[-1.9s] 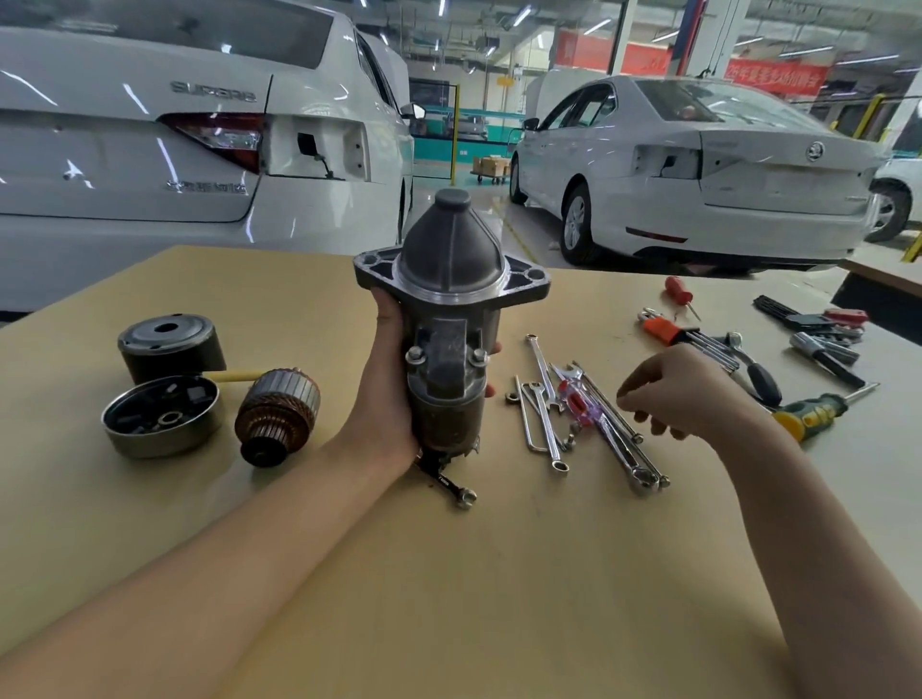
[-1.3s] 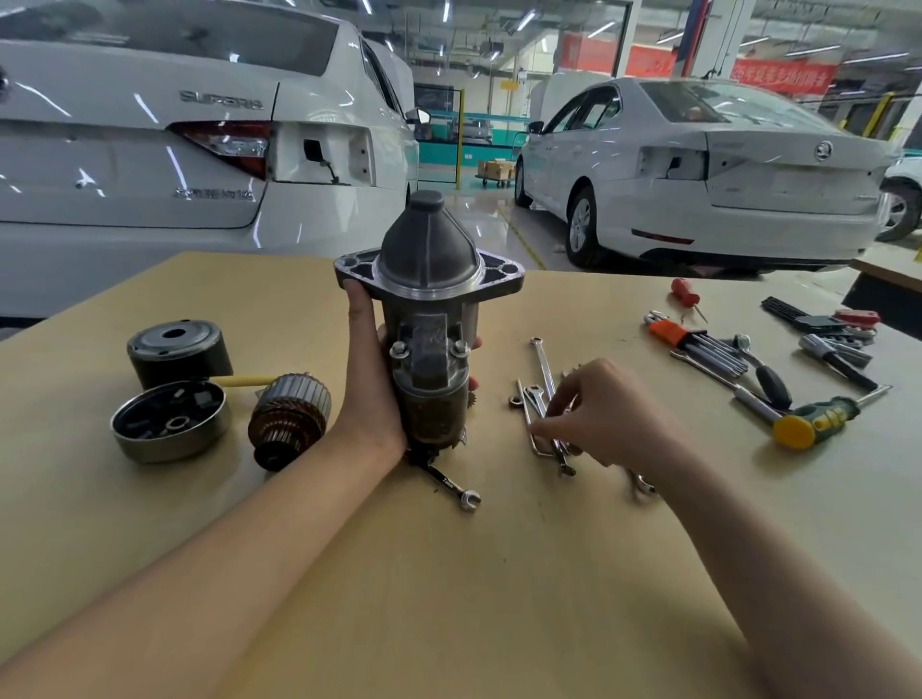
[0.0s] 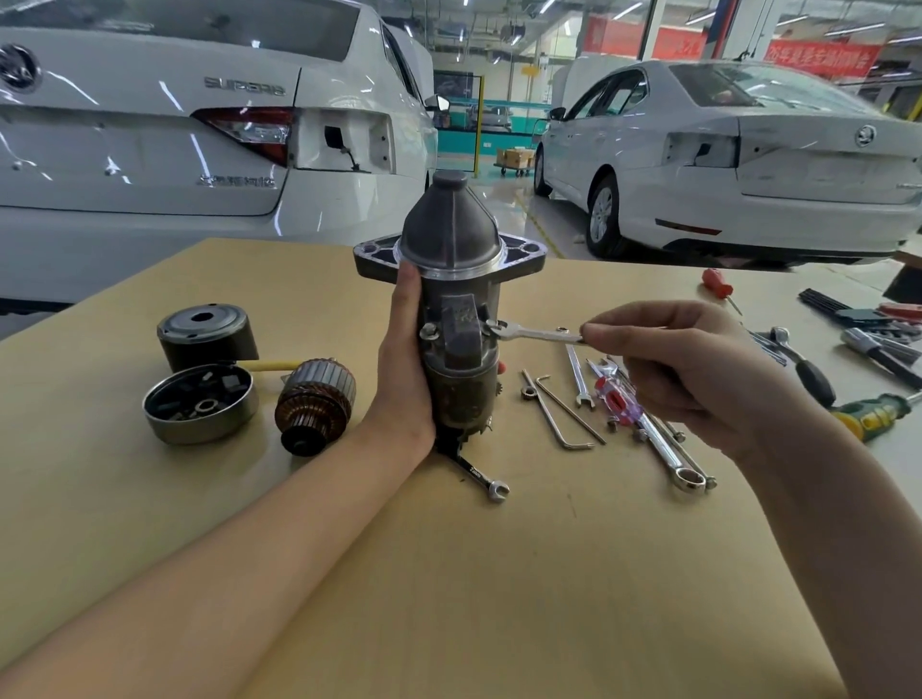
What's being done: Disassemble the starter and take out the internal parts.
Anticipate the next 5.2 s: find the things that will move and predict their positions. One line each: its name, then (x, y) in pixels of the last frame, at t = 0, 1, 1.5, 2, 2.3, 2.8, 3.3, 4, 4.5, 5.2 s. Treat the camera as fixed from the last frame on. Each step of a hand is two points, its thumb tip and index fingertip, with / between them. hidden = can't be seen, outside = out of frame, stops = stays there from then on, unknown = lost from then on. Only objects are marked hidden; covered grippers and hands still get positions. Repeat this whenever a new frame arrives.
starter motor housing with solenoid: (454, 303) (443, 302) (434, 303) (456, 304) (471, 307) (470, 309) (463, 308) (443, 307) (432, 307) (460, 308)
silver combination wrench: (576, 337) (595, 312) (567, 331) (553, 309) (548, 296) (589, 315) (612, 338) (609, 344) (597, 350) (594, 324)
solenoid mounting bolt: (493, 329) (493, 329) (493, 329) (498, 331) (511, 335) (519, 345) stops
left hand: (422, 267)/(491, 307) (408, 249)/(445, 288) (400, 256)/(435, 289) (420, 266)/(477, 293) (433, 266)/(496, 297) (436, 265)/(489, 292) (443, 269)/(447, 296) (434, 271)/(426, 294) (418, 259)/(414, 296) (442, 264)/(452, 290)
right hand: (596, 350)/(574, 344) (632, 296)/(620, 307) (603, 335)/(587, 336) (578, 281)/(552, 298) (551, 274)/(525, 298) (575, 304)/(568, 315) (585, 325)/(609, 326) (583, 326)/(575, 321) (574, 333)/(548, 323) (587, 301)/(554, 319)

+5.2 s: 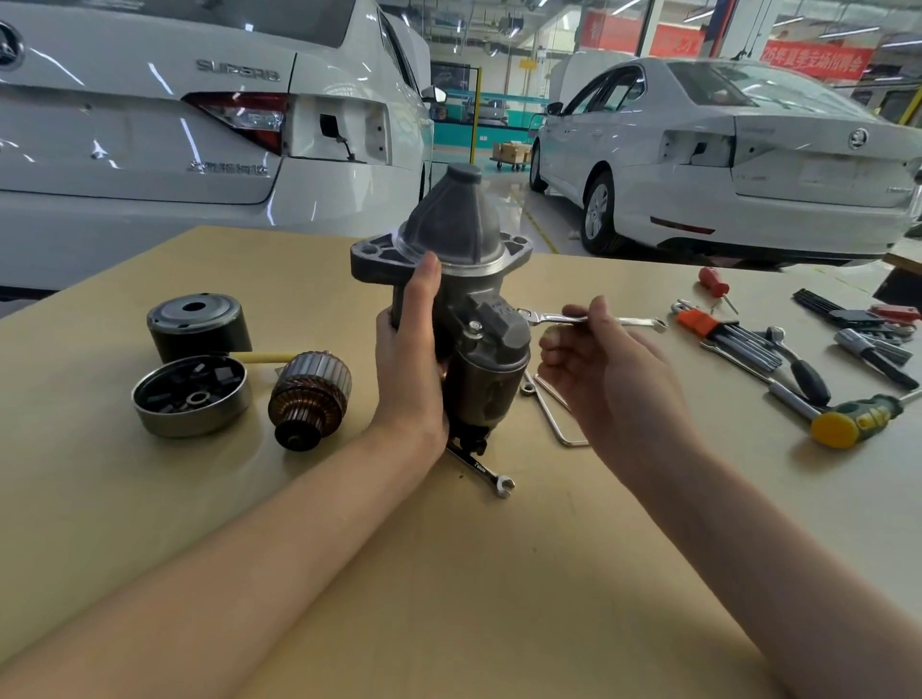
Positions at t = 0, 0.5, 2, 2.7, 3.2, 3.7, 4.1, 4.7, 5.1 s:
starter motor housing with solenoid: (460, 301) (490, 307) (487, 307) (461, 303) (453, 301) (463, 303) (496, 311) (436, 304) (452, 305)
silver combination wrench: (594, 320) (619, 291) (592, 306) (642, 347) (620, 359) (595, 320) (593, 290) (621, 341) (618, 348)
solenoid mounting bolt: (525, 340) (525, 340) (548, 339) (533, 323) (541, 330) (550, 337) (558, 344) hidden hidden
left hand: (443, 255)/(450, 283) (460, 258)/(522, 293) (464, 263)/(486, 286) (444, 259)/(448, 285) (432, 257)/(440, 291) (446, 259)/(451, 287) (477, 264)/(485, 287) (415, 261)/(428, 292) (432, 262)/(443, 294)
right hand: (588, 296)/(555, 313) (605, 278)/(600, 299) (573, 297)/(564, 296) (589, 318)/(609, 329) (548, 327)/(584, 334) (566, 304)/(577, 303) (574, 294)/(571, 305) (570, 307)/(595, 322) (554, 316)/(587, 331)

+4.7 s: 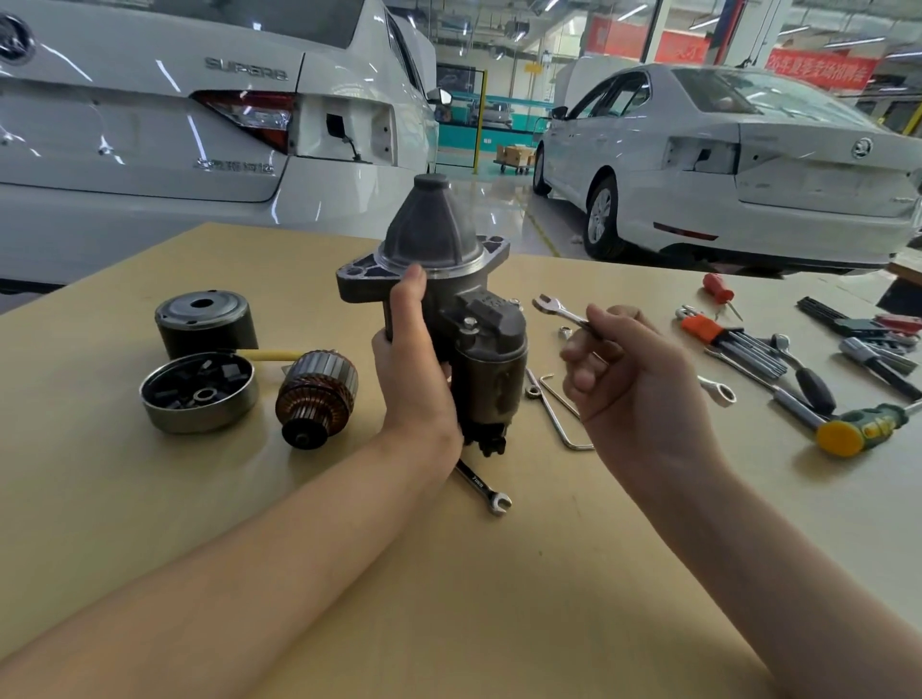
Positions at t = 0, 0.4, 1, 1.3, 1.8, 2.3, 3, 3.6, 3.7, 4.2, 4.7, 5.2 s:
starter motor housing with solenoid: (445, 306) (461, 306) (505, 312) (485, 305) (459, 305) (472, 305) (471, 306) (502, 308) (497, 307) (474, 307) (474, 308) (510, 312)
silver combination wrench: (631, 346) (628, 353) (592, 292) (666, 312) (622, 351) (645, 364) (627, 336) (633, 315) (641, 321) (647, 360) (644, 365) (615, 290)
left hand: (427, 263)/(436, 293) (445, 263)/(451, 296) (488, 268)/(495, 287) (474, 264)/(475, 292) (444, 261)/(451, 291) (463, 264)/(459, 293) (459, 261)/(466, 291) (487, 266)/(492, 291) (483, 264)/(486, 292) (465, 269)/(458, 291) (467, 270)/(459, 294) (499, 274)/(498, 292)
right hand: (581, 311)/(605, 326) (563, 319)/(597, 335) (577, 292)/(552, 323) (624, 289)/(637, 305) (569, 314)/(589, 332) (578, 319)/(610, 332) (575, 307)/(595, 321) (597, 310)/(610, 310) (599, 315)/(613, 319) (569, 321)/(617, 348) (567, 324)/(606, 345) (595, 288)/(571, 311)

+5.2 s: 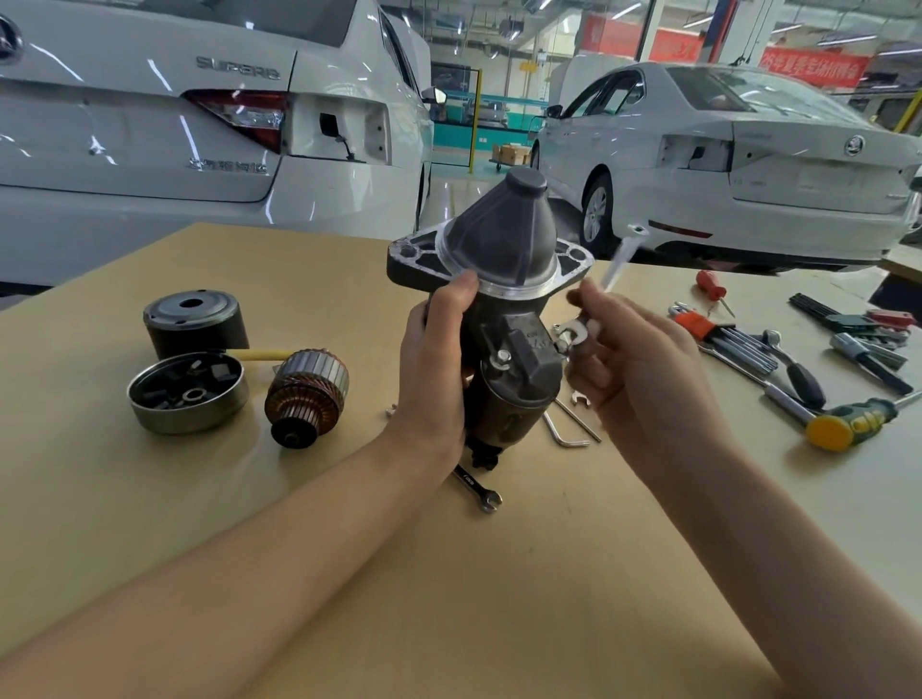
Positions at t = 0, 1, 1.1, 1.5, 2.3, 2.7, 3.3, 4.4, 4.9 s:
starter motor housing with solenoid: (500, 308) (472, 305) (473, 306) (500, 308) (464, 305) (482, 305) (478, 307) (501, 312) (480, 309)
silver combination wrench: (604, 285) (641, 367) (641, 353) (586, 287) (632, 363) (619, 317) (668, 331) (582, 288) (647, 363)
solenoid mounting bolt: (562, 342) (547, 324) (546, 322) (561, 340) (553, 329) (549, 325) (547, 327) (562, 339) (566, 341)
left hand: (486, 270)/(488, 289) (464, 272)/(455, 290) (462, 269)/(459, 290) (488, 269)/(494, 286) (452, 263)/(451, 293) (471, 263)/(470, 287) (466, 265)/(464, 286) (484, 271)/(484, 285) (474, 275)/(467, 293)
right hand: (583, 284)/(560, 307) (556, 322)/(604, 350) (556, 316)/(598, 331) (575, 292)/(542, 315) (555, 308)/(594, 341) (568, 299)/(564, 306) (593, 287)/(616, 312) (569, 295)/(541, 314) (578, 315)/(586, 323)

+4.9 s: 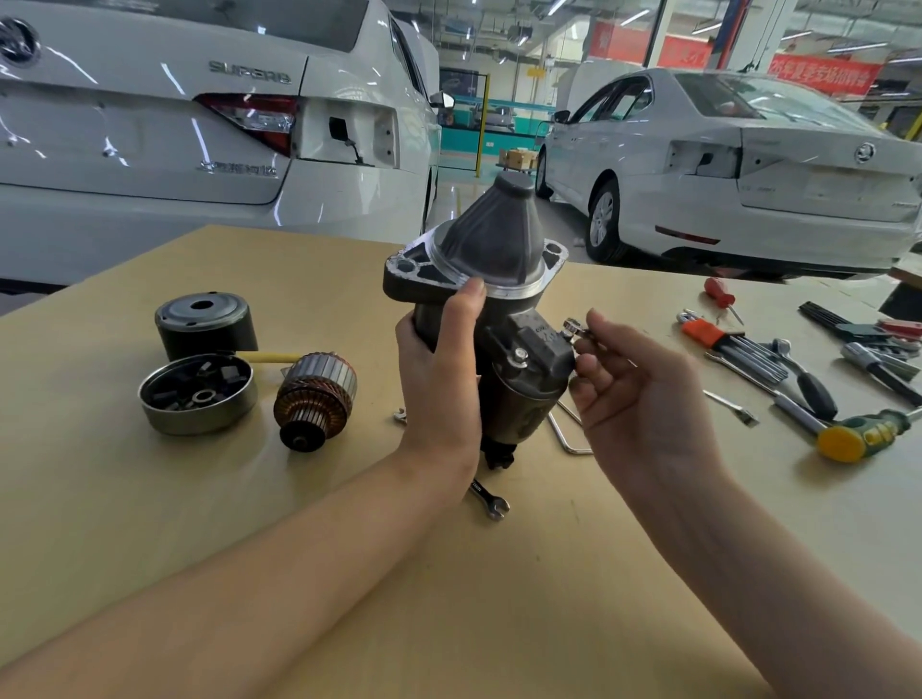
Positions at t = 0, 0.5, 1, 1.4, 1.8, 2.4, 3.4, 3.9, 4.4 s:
starter motor housing with solenoid: (490, 314) (481, 310) (517, 319) (502, 313) (479, 311) stops
silver combination wrench: (658, 372) (651, 382) (646, 301) (666, 291) (608, 301) (592, 306) (605, 303) (600, 314) (647, 305)
solenoid mounting bolt: (576, 348) (580, 350) (583, 352) (569, 338) (538, 323) (547, 330) (549, 330) (546, 326) (593, 342)
left hand: (486, 281)/(476, 298) (474, 278)/(466, 299) (507, 286)/(501, 295) (487, 280)/(492, 295) (449, 271)/(500, 286) (461, 269)/(512, 289) stops
right hand: (589, 322)/(597, 330) (570, 320)/(611, 355) (579, 303)/(567, 320) (621, 297)/(604, 303) (547, 338)/(535, 330) (550, 328)/(551, 342) (563, 318)/(545, 320) (554, 319)/(548, 316) (598, 325)/(596, 337)

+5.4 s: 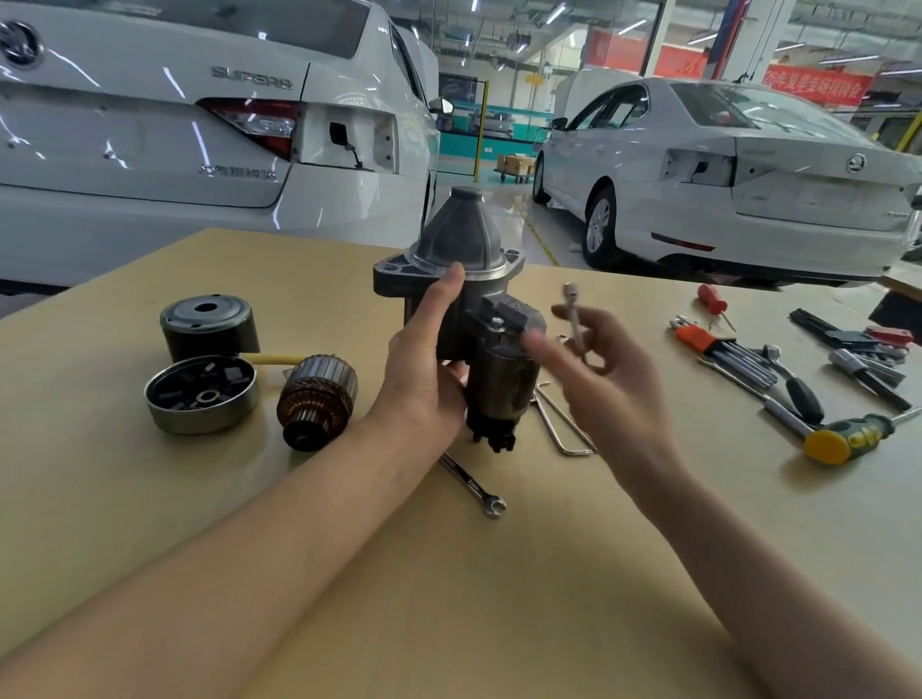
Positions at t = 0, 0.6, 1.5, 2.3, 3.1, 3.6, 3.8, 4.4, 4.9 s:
starter motor housing with solenoid: (468, 310) (474, 339) (488, 327) (480, 327) (478, 327) (472, 325) (473, 326) (482, 328) (487, 331)
silver combination wrench: (578, 331) (591, 345) (600, 329) (652, 322) (634, 354) (602, 354) (581, 356) (635, 328) (643, 333)
left hand: (463, 278)/(477, 284) (428, 290)/(476, 296) (444, 291)/(520, 329) (427, 295)/(500, 319) (427, 297)/(490, 320) (425, 299)/(488, 320) (424, 299)/(490, 324) (426, 298)/(491, 317) (439, 301)/(500, 320)
right hand: (528, 330)/(537, 314) (530, 369)/(524, 339) (564, 329)/(546, 331) (683, 287)/(672, 317) (651, 268)/(610, 347) (587, 323)/(567, 347) (554, 337)/(558, 357) (666, 271)/(600, 345) (676, 294)/(658, 327)

